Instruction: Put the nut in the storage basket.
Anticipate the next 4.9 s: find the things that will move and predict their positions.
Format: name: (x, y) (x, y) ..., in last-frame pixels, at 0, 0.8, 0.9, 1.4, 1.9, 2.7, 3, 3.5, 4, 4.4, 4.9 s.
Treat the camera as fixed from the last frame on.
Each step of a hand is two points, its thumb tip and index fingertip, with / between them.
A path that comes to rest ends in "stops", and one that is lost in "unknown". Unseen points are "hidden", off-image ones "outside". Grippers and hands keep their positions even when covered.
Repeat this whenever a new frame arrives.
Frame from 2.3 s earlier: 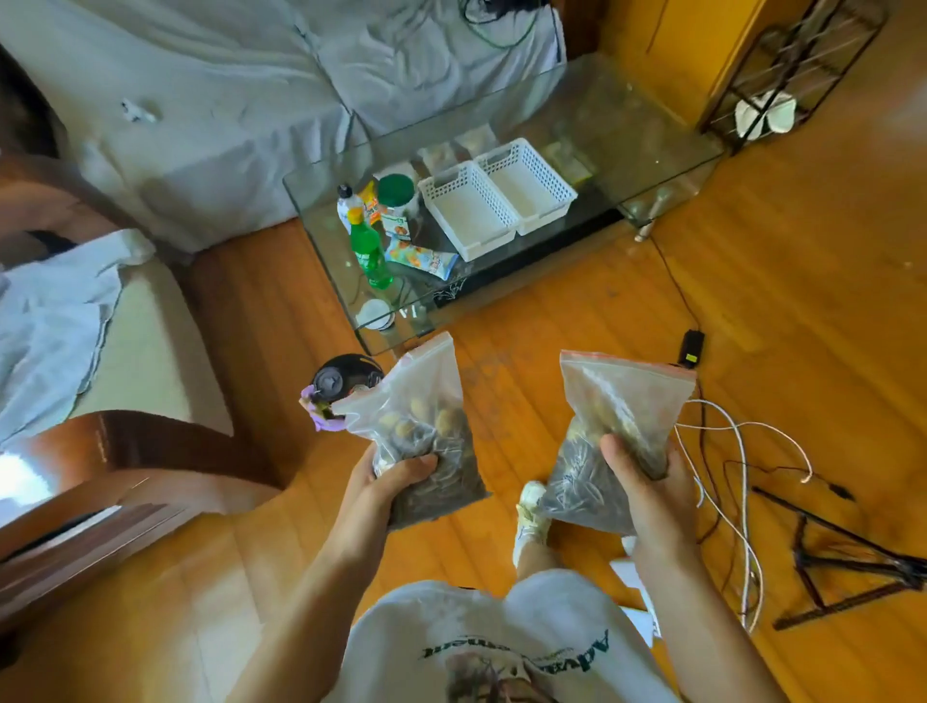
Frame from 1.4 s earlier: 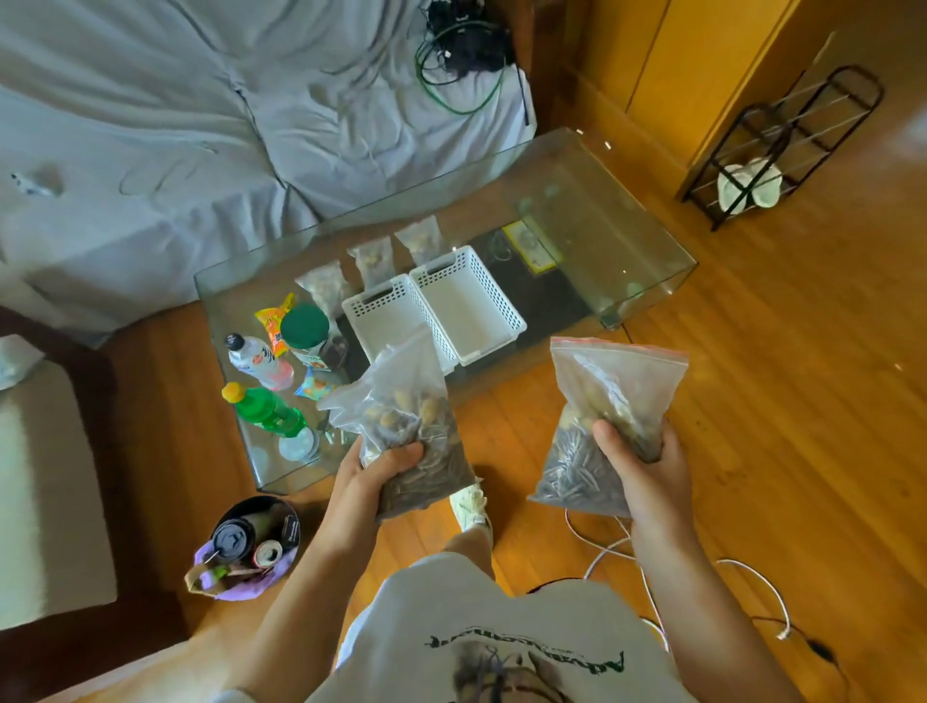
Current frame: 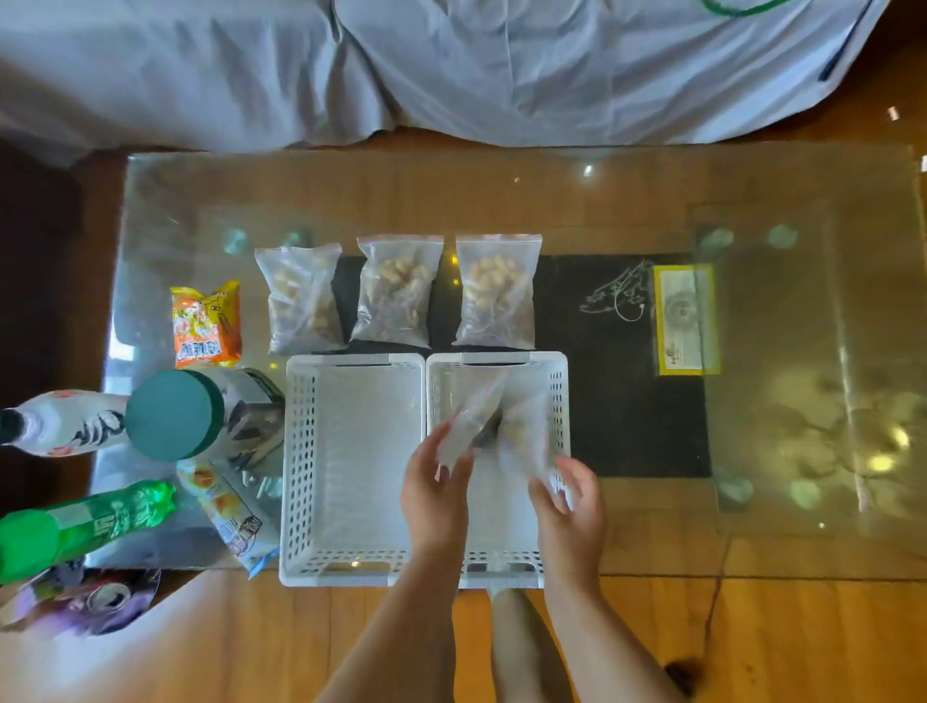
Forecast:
clear zip bag of nuts: (474, 417) (454, 432) (460, 430) (466, 440) (469, 439) (470, 437) (499, 416) (488, 387) (483, 376) stops
clear zip bag of nuts: (527, 420) (538, 434) (541, 435) (527, 443) (513, 455) (520, 455) (505, 482) (467, 442) (473, 417) (476, 423) (481, 410)
left hand: (470, 449)/(454, 424) (420, 458)/(420, 456) (444, 444)/(438, 455) (466, 455)/(463, 470) (472, 475)/(458, 498) (462, 457)/(458, 483) (470, 413)/(471, 416) (454, 379)/(467, 342) (443, 364)/(450, 346) (399, 452)/(440, 415) (448, 392)/(452, 385)
right hand: (527, 476)/(547, 456) (567, 440)/(573, 442) (560, 437)/(563, 434) (539, 448)/(540, 449) (497, 453)/(513, 443) (528, 469)/(526, 463) (530, 509)/(518, 500) (483, 447)/(479, 414) (499, 402)/(496, 395) (498, 438)/(512, 406) (502, 408)/(499, 411)

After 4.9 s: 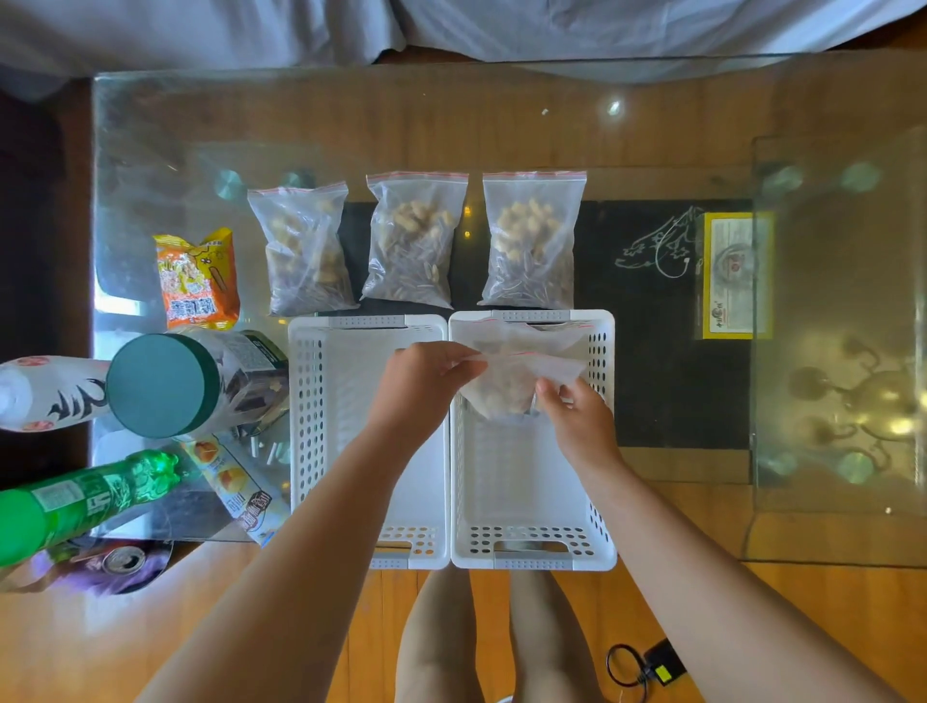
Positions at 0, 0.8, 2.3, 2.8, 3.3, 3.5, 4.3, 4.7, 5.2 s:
clear zip bag of nuts: (413, 239) (413, 239) (445, 229) (433, 221) (441, 236) (433, 231) (438, 233) (415, 297) (538, 566)
clear zip bag of nuts: (530, 239) (530, 239) (548, 230) (573, 193) (578, 212) (559, 238) (594, 224) (718, 294) (657, 493)
left hand: (478, 362)/(482, 353) (400, 190)/(422, 132) (419, 221)/(411, 217) (430, 199)/(409, 196) (425, 231)/(415, 236) (409, 216)/(403, 234) (418, 220)/(406, 246) (346, 265)/(379, 214) (490, 583)/(529, 559)
right hand: (538, 379)/(533, 382) (525, 177)/(526, 140) (569, 192)/(569, 202) (603, 173)/(599, 174) (617, 194)/(606, 175) (578, 215)/(577, 231) (630, 202)/(632, 223) (821, 278)/(792, 279) (745, 522)/(713, 493)

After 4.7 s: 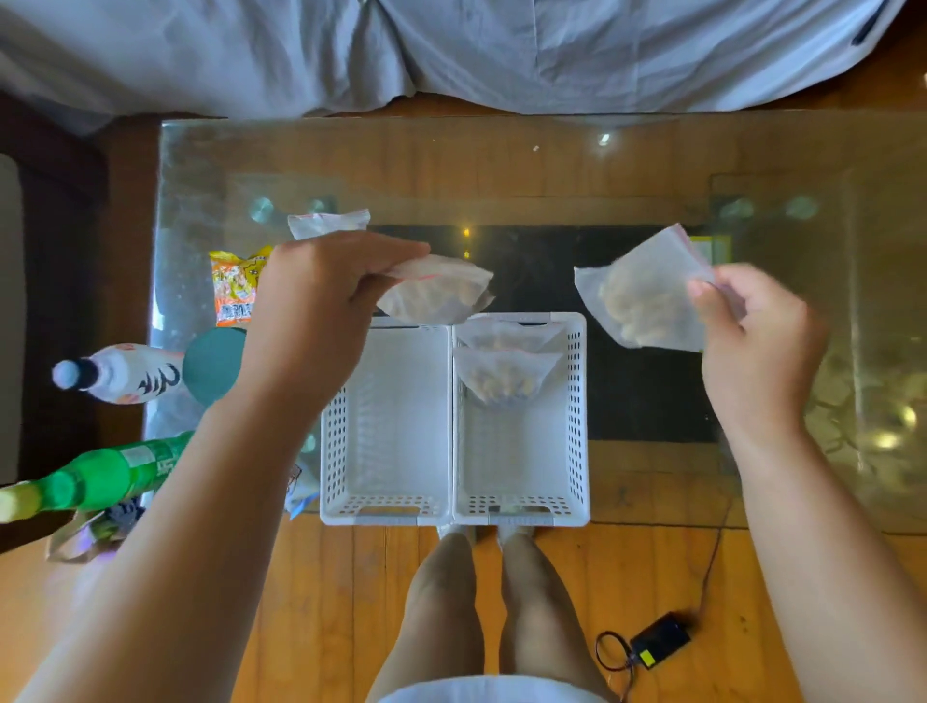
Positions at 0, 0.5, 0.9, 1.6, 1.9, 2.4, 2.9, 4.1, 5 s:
clear zip bag of nuts: (505, 375) (505, 375) (505, 375) (505, 375) (505, 375) (505, 375) (505, 375) (505, 375) (490, 364)
clear zip bag of nuts: (435, 290) (519, 484) (524, 496) (518, 479) (514, 472) (508, 478) stops
clear zip bag of nuts: (649, 294) (606, 434) (504, 451) (493, 423) (500, 423) (515, 438) stops
clear zip bag of nuts: (327, 229) (327, 229) (327, 229) (327, 229) (327, 229) (327, 229) (327, 229) (639, 304) (701, 422)
left hand: (392, 268)/(413, 236) (483, 492)/(511, 476) (501, 516)/(514, 525) (502, 453)/(508, 446) (500, 437)/(502, 434) (268, 351)/(284, 336) (253, 313)/(260, 341) (487, 358)/(490, 336) (519, 424)/(534, 396)
right hand: (701, 280)/(690, 281) (651, 438)/(636, 425) (523, 451)/(524, 454) (505, 414)/(498, 404) (516, 431)/(510, 399) (444, 360)/(432, 341) (327, 230)/(323, 200) (632, 313)/(657, 330) (729, 426)/(725, 433)

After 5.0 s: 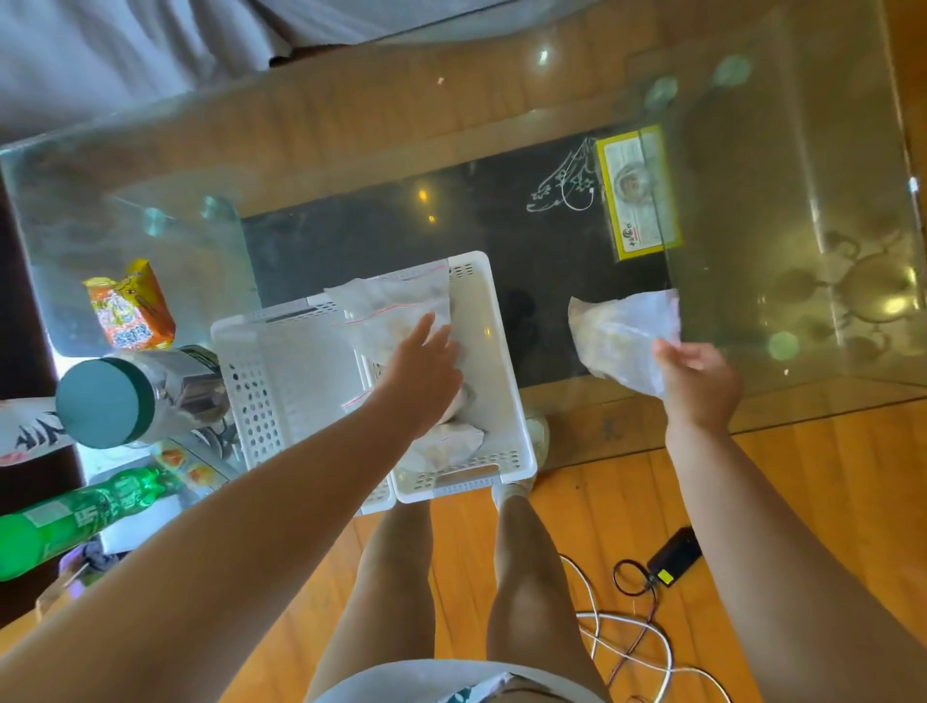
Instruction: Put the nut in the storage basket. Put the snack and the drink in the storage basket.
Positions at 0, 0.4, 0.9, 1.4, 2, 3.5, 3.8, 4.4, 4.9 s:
clear zip bag of nuts: (626, 339) (615, 363) (565, 360) (466, 367) (493, 365) (458, 371) stops
orange and yellow snack packet: (130, 307) (130, 307) (130, 307) (130, 307) (130, 307) (130, 307) (130, 307) (138, 312) (174, 271)
long light blue snack packet: (193, 468) (193, 468) (193, 468) (193, 468) (193, 468) (193, 468) (193, 478) (207, 471) (187, 503)
left hand: (439, 386)/(452, 353) (439, 395)/(449, 362) (427, 398)/(446, 366) (418, 401)/(450, 363) (443, 399)/(452, 364) (189, 490)/(149, 505) (204, 470)/(198, 476) (214, 471)/(209, 476) (197, 508)/(189, 513)
right hand: (659, 336)/(660, 345) (636, 361)/(651, 365) (581, 362)/(594, 383) (471, 359)/(481, 383) (502, 361)/(518, 387) (178, 330)/(162, 321) (124, 323)/(158, 285) (145, 326)/(167, 303) (185, 305)/(209, 270)

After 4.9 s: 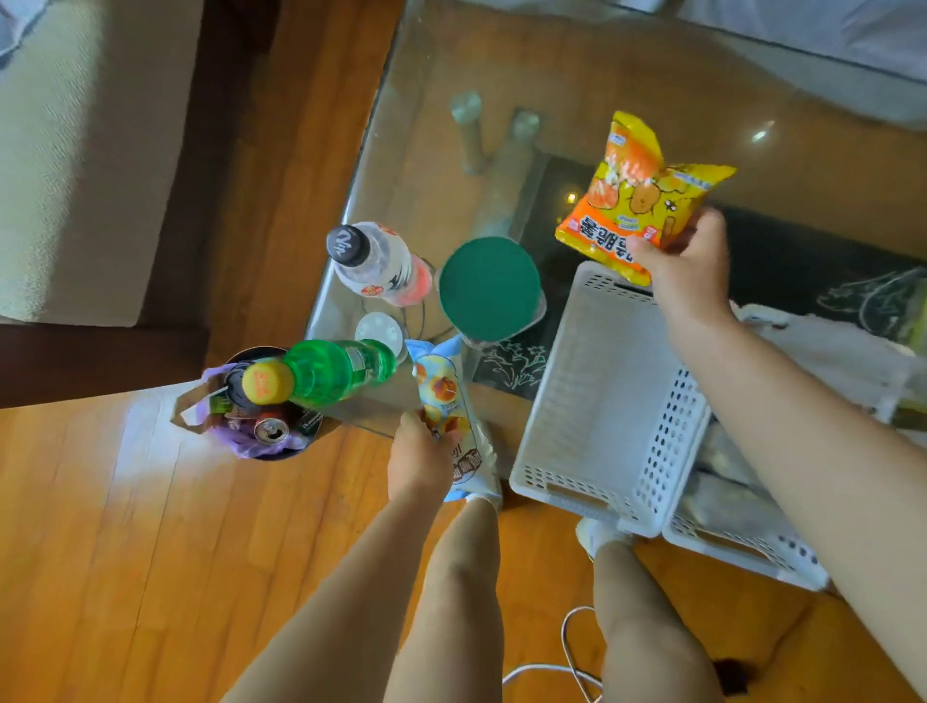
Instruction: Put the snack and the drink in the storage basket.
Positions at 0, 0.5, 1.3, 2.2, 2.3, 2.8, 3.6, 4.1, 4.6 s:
orange and yellow snack packet: (637, 200) (656, 433) (651, 402) (632, 407) stops
long light blue snack packet: (450, 416) (574, 434) (587, 383) (556, 402) stops
green soda bottle with yellow cap: (326, 371) (326, 371) (326, 371) (326, 371) (326, 371) (347, 364) (355, 373) (393, 369) (528, 309)
clear jar with green lid: (491, 291) (491, 291) (491, 291) (491, 291) (491, 291) (481, 294) (447, 347) (451, 399) (461, 413)
left hand: (455, 425)/(432, 422) (575, 449)/(547, 432) (580, 437)/(586, 376) (543, 410)/(540, 355) (479, 389)/(486, 332) (306, 385)/(301, 324) (303, 385)/(326, 341) (356, 385)/(371, 364) (519, 317)/(535, 298)
right hand: (625, 240)/(660, 217) (650, 455)/(691, 426) (642, 448)/(662, 388) (630, 407)/(642, 354) (615, 366)/(621, 312) (473, 311)/(495, 232) (449, 396)/(457, 298) (440, 444)/(484, 352) (448, 459)/(490, 366)

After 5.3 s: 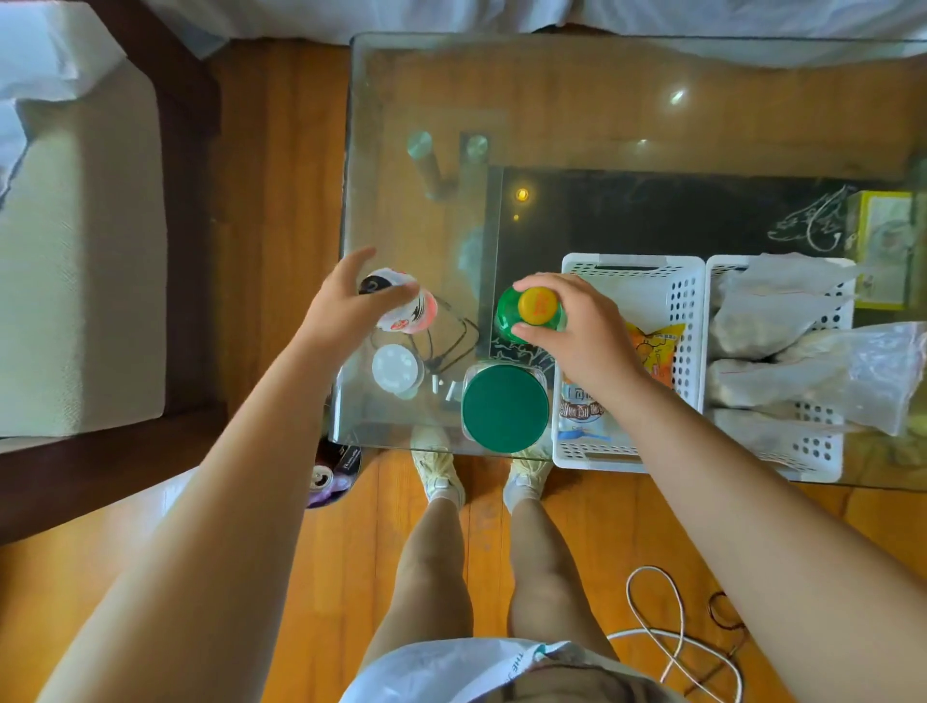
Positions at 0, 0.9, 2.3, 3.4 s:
white drink bottle with dark cap: (400, 302) (465, 313) stops
clear jar with green lid: (505, 406) (505, 406) (491, 393) (495, 385)
left hand: (416, 284)/(378, 247) (477, 303)/(466, 274) (492, 401)/(479, 364) (492, 381)/(451, 361)
right hand: (511, 326)/(515, 286) (511, 319)/(522, 283) (515, 329)/(546, 265) (526, 346)/(555, 272)

